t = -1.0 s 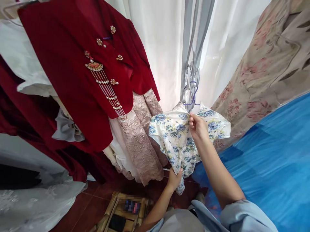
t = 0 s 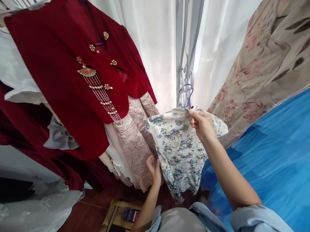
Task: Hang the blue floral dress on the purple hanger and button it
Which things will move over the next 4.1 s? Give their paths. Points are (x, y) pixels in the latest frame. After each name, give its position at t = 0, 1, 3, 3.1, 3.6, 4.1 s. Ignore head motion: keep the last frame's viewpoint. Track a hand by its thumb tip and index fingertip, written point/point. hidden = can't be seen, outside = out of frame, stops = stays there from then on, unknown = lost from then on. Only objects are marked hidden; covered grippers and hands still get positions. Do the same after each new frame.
white dress with blue floral print: (182, 147) (186, 143) (197, 145) (198, 147) (191, 193) (197, 182)
left hand: (159, 158)/(153, 155) (195, 120)/(192, 122) (154, 129)/(158, 136) (154, 131)/(158, 139) (185, 192)/(186, 185) (160, 155)/(158, 156)
right hand: (188, 109)/(193, 118) (188, 126)/(192, 132) (162, 154)/(166, 139) (161, 155)/(163, 142) (192, 174)/(203, 181) unknown

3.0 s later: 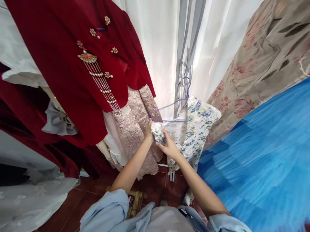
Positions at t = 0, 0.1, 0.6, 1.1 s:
white dress with blue floral print: (191, 137) (191, 138) (182, 177) (188, 167)
left hand: (151, 120)/(155, 128) (152, 122)/(155, 130) (177, 176)/(178, 171) (156, 143)/(154, 145)
right hand: (158, 144)/(162, 130) (157, 145)/(159, 134) (184, 160)/(193, 167) unknown

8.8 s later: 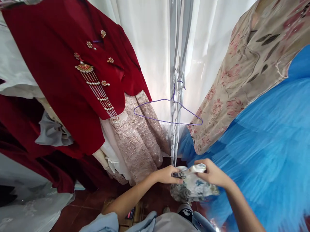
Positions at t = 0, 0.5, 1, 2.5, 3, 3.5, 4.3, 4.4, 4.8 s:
white dress with blue floral print: (192, 184) (184, 150) (164, 138) hidden (170, 146) (172, 139) (176, 142) stops
purple wire hanger: (170, 106) (170, 106) (170, 106) hidden (180, 107) stops
left hand: (182, 180)/(181, 179) (159, 153)/(160, 148) (129, 111)/(128, 111) unknown
right hand: (196, 173)/(198, 174) (205, 112)/(207, 115) (193, 114)/(193, 115) (168, 187)/(163, 178) (177, 167)/(176, 163) (167, 156)/(169, 158) (167, 161)/(169, 165) (168, 162)/(170, 168) (173, 167)/(175, 174)

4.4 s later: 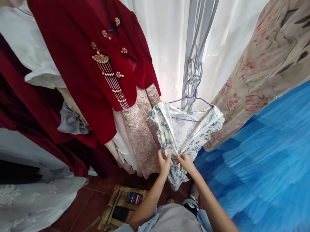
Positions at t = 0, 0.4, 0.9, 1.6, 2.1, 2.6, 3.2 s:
white dress with blue floral print: (184, 137) (185, 135) (187, 136) (190, 139) (190, 136) (181, 132) (200, 176)
left hand: (168, 155)/(164, 150) (179, 167)/(180, 162) (188, 166)/(187, 168) (185, 123)/(187, 120) (204, 98)/(202, 102) unknown
right hand: (176, 155)/(178, 161) (182, 161)/(183, 168) unknown

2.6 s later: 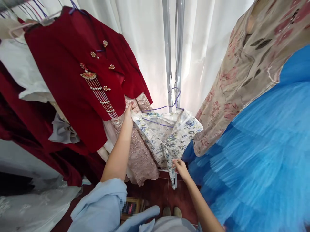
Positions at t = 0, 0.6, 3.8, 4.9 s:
white dress with blue floral print: (170, 139) (183, 183) (181, 141) (202, 160)
purple wire hanger: (170, 108) (170, 108) (184, 108) (215, 125)
right hand: (172, 159)/(172, 162) (184, 166)/(185, 169) (214, 118)/(217, 126) (257, 156)/(254, 162)

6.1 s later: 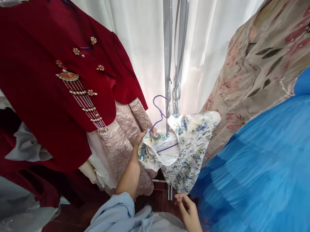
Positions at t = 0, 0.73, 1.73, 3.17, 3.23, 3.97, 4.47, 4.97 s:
white dress with blue floral print: (184, 150) (179, 152) (172, 147) (171, 152) (171, 153) (160, 152) (169, 203) (193, 198)
purple wire hanger: (163, 119) (169, 117) stops
left hand: (154, 130)/(157, 131) (150, 137)/(154, 130) (167, 179)/(167, 181) (175, 127)/(174, 132) (176, 125)/(175, 129) (131, 109)/(131, 116) (177, 176)/(178, 183) outside/(181, 219)
right hand: (178, 197)/(174, 199) (179, 166)/(182, 163) (163, 180)/(166, 189) (173, 129)/(175, 136) (173, 131)/(175, 138) (164, 172)/(163, 174) (173, 196)/(177, 196) (202, 162)/(210, 165)

